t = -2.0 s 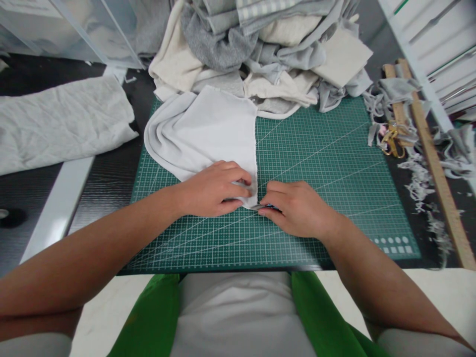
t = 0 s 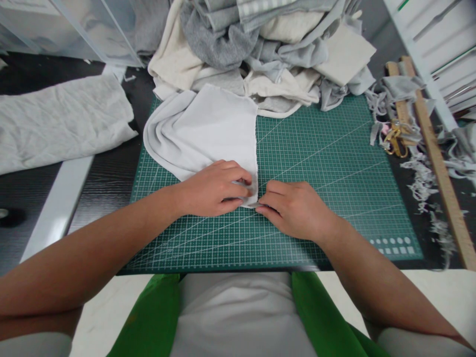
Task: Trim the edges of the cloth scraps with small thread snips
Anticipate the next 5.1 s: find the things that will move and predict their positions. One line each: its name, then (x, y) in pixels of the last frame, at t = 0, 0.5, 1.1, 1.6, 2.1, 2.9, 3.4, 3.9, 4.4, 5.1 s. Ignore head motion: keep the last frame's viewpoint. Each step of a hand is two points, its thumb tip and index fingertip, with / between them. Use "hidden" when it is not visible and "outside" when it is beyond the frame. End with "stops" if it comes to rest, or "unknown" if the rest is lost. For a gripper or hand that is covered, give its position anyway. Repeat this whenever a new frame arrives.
right hand: (258, 207)/(264, 207) (258, 207)/(262, 206) (256, 206)/(263, 207) (255, 207)/(258, 205) (254, 207)/(259, 204) (253, 205)/(258, 203) (251, 206)/(253, 202) (251, 205)/(256, 203) (248, 204)/(252, 200) (248, 205)/(251, 201)

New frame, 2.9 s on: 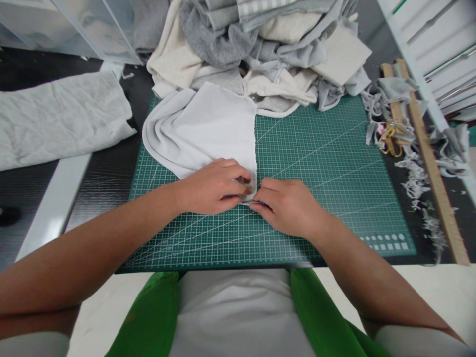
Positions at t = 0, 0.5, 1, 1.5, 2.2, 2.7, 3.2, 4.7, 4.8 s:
small blue thread snips: (257, 202) (257, 202) (258, 201) (254, 200) (254, 200) (252, 200) (254, 200) (278, 195) (279, 195)
right hand: (252, 203)/(257, 202) (250, 204)/(252, 201) (250, 203)/(254, 202) (247, 202)/(251, 198) (247, 203)/(250, 199) (246, 201)/(250, 199) (246, 202)/(251, 199) (268, 198)/(271, 195) (269, 199)/(272, 196)

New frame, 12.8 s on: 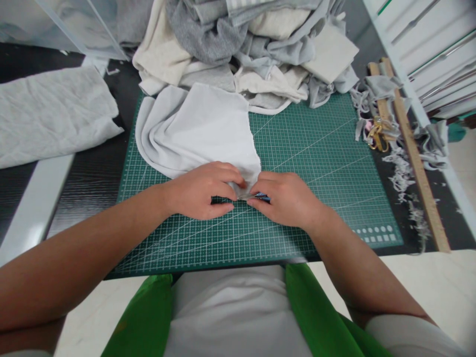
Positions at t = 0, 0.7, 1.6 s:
left hand: (235, 206)/(238, 206) (235, 206)/(238, 206) (224, 196)/(230, 195)

